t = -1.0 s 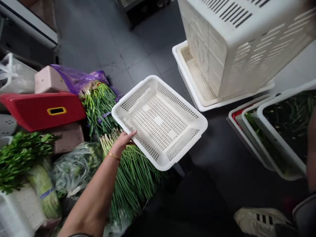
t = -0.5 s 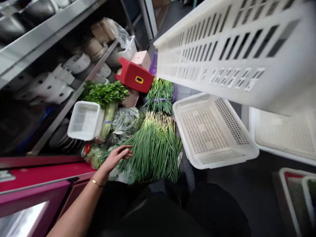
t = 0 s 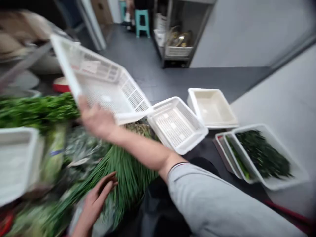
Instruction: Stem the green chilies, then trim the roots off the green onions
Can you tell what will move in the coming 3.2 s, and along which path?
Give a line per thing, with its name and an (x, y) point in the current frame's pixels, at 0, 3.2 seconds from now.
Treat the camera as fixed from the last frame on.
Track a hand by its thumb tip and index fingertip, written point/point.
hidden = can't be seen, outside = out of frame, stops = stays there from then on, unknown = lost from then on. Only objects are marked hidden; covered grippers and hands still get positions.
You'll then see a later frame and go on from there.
shallow white perforated basket: (177, 125) (180, 113)
left hand: (114, 180)/(116, 173) (139, 149)/(139, 152)

